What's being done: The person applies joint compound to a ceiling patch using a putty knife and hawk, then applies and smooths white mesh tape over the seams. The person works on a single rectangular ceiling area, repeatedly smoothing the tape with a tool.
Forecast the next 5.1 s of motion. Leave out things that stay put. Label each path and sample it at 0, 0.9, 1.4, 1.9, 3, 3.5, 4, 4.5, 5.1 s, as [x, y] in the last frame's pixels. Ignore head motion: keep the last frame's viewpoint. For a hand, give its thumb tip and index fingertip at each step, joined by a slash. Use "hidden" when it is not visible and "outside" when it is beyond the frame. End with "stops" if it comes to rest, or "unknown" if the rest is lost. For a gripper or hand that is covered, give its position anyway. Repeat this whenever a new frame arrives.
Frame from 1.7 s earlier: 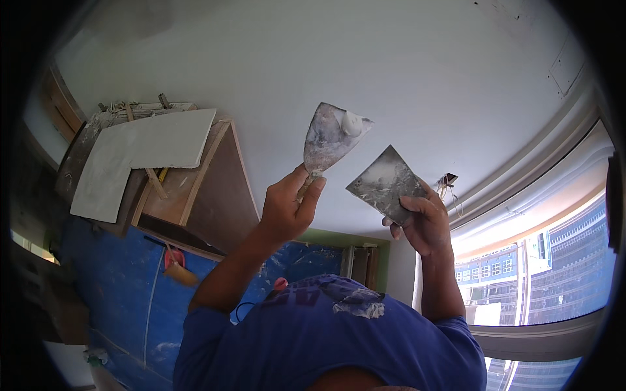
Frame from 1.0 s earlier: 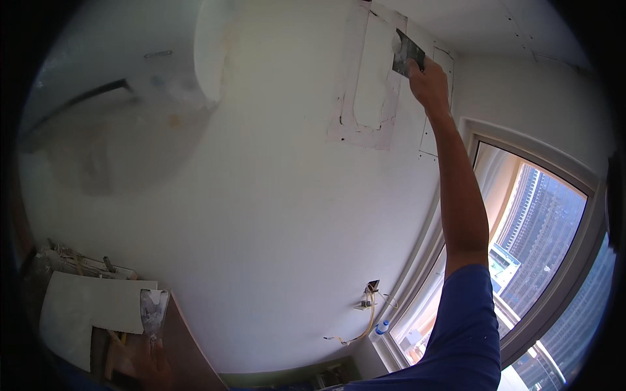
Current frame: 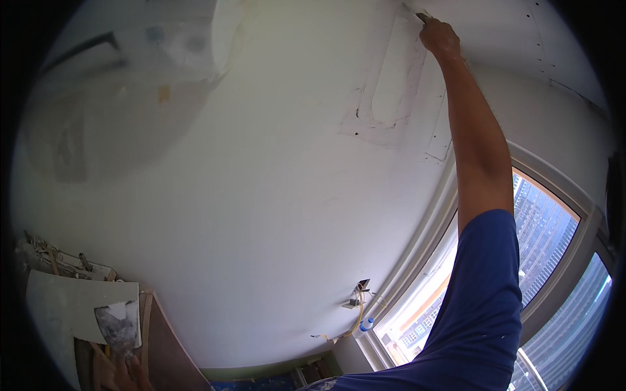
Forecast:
wide putty knife with handle: [119, 334] [122, 339] [116, 341] [176, 328] [149, 388] [166, 372] [186, 366] [64, 348] hidden
rectangular metal scraper blade: [419, 16] [408, 11] [392, 14] [357, 112] outside [389, 48] [198, 342] [107, 295] [111, 306]
left hand: [134, 359]/[131, 356] [138, 362]/[133, 357] [134, 364]/[126, 358] [169, 360]/[172, 352] outside outside outside unknown
right hand: [429, 29]/[423, 18] [415, 13]/[415, 10] [405, 24]/[395, 12] [363, 138]/[355, 127] [402, 7]/[402, 0] [405, 64]/[387, 45] [216, 324]/[181, 334] [116, 294]/[119, 284] [179, 308]/[177, 293]

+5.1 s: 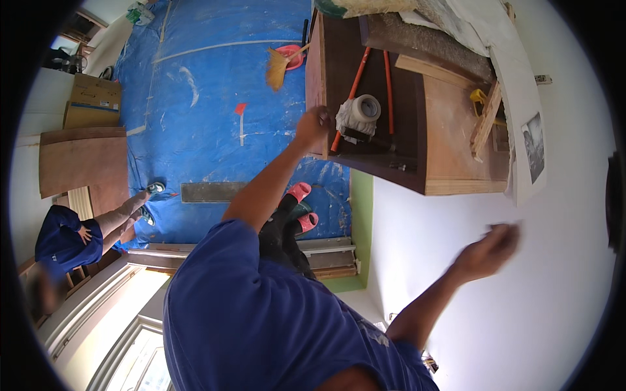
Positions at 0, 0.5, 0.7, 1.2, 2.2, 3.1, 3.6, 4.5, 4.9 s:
roll of white mesh tape: [366, 109] [366, 110] [360, 117] [323, 169] [493, 355] [487, 380] [479, 367] stops
left hand: [327, 117]/[328, 112] [361, 122]/[363, 117] [359, 119]/[359, 117] [301, 167]/[306, 156] [502, 325]/[519, 328] [501, 363]/[508, 378] [489, 345]/[494, 338] [477, 340]/[486, 325] [473, 345]/[478, 329]
right hand: [501, 228]/[513, 226] [319, 301]/[321, 294] [320, 296]/[324, 288] [350, 280]/[363, 257] [468, 351]/[493, 336] [480, 385]/[494, 368] [457, 373]/[479, 362] stops

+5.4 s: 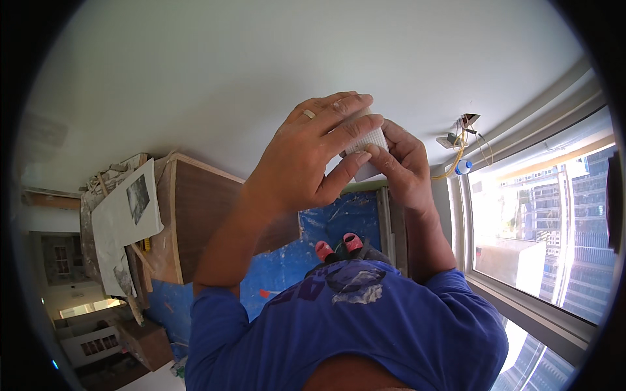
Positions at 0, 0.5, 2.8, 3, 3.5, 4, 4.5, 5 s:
roll of white mesh tape: [364, 142] [369, 150] [282, 170] [274, 169] [274, 176] [269, 177] [273, 181] [297, 218]
left hand: [360, 155]/[377, 116] [363, 168]/[371, 119] [285, 199]/[269, 149] [280, 198]/[260, 146] [274, 188]/[259, 148] [257, 169]/[258, 154] [264, 185]/[254, 151] [285, 212]/[291, 203]
right hand: [369, 145]/[358, 121] [369, 163]/[358, 135] [287, 174]/[282, 154] [285, 183]/[274, 159] [280, 171]/[270, 163] [279, 187]/[261, 168] [283, 184]/[271, 175] [293, 205]/[290, 201]

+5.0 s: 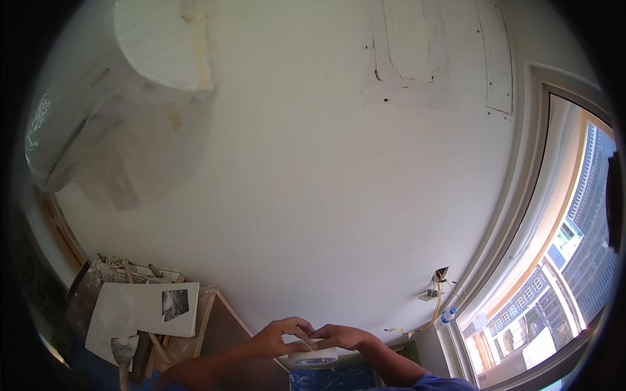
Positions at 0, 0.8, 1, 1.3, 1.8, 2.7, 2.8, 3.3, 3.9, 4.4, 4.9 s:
roll of white mesh tape: [313, 356] [366, 229] [392, 201] [393, 164] [395, 116] [400, 92] [398, 93] [397, 93] [398, 88] [398, 88] [389, 89]
left hand: [305, 349]/[311, 342] [351, 172]/[349, 176] [354, 62]/[347, 62] outside outside outside outside outside outside outside outside
right hand: [311, 346]/[306, 347] [353, 254]/[367, 243] [370, 221]/[389, 204] [403, 144]/[399, 122] [399, 90]/[394, 81] [402, 66]/[399, 58] [400, 66]/[398, 58] [400, 66]/[397, 59] [399, 61]/[399, 54] [404, 59]/[401, 54] [403, 42]/[386, 51]

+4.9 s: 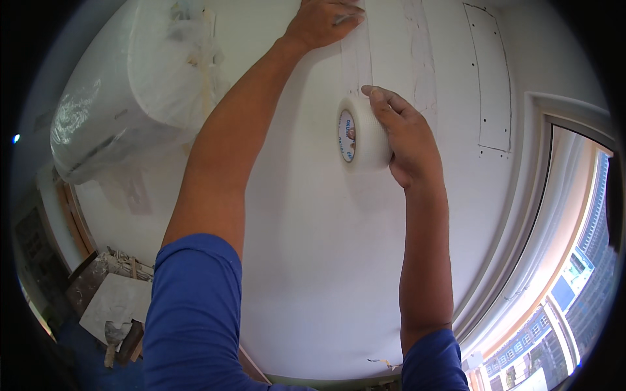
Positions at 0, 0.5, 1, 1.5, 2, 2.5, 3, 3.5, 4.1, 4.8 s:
roll of white mesh tape: [363, 133] [366, 149] [370, 184] [371, 222] [371, 218] [366, 218] [367, 215] [365, 217] [359, 216] [355, 216]
left hand: [354, 21]/[356, 12] [351, 23]/[356, 13] [351, 22]/[356, 11] [356, 20]/[359, 11] [358, 21]/[358, 10] [352, 153]/[361, 122] [352, 40]/[347, 14] [374, 26]/outside outside outside
right hand: [373, 87]/[366, 94] [366, 112]/[367, 102] [361, 178]/[367, 153] [365, 185]/[363, 175] [365, 179]/[359, 172] [361, 179]/[355, 172] [365, 180]/[359, 171] [363, 181]/[356, 172] [357, 181]/[351, 171] [355, 177]/[348, 168]

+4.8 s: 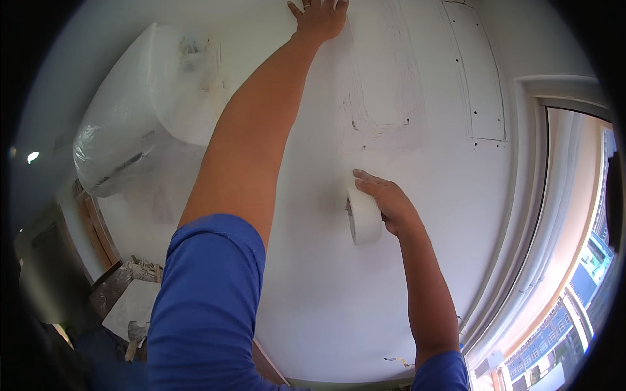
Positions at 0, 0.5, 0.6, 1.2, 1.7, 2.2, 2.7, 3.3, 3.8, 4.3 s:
rectangular metal scraper blade: hidden [192, 306] [192, 306] [192, 306] [203, 303] [195, 305] [317, 246] [310, 208] [308, 210] [319, 210]
roll of white mesh tape: [363, 215] [391, 199] [390, 197] [395, 196] [387, 203] [370, 211] [371, 209] [373, 216] [366, 237] [368, 210]
left hand: [348, 4]/outside [337, 315]/[332, 291] [316, 366]/[311, 356] [213, 328]/[212, 325] [205, 312]/[212, 291] [198, 308]/[200, 291] [319, 240]/[319, 236] [313, 196]/[312, 205] [312, 197]/[309, 204] [324, 197]/[324, 200]
right hand: [359, 180]/[355, 173] [384, 170]/[378, 166] [383, 170]/[377, 163] [396, 174]/[389, 164] [382, 177]/[374, 170] [366, 171]/[363, 175] [376, 167]/[370, 175] [379, 178]/[385, 188] [358, 233]/[382, 215] [362, 224]/[386, 186]

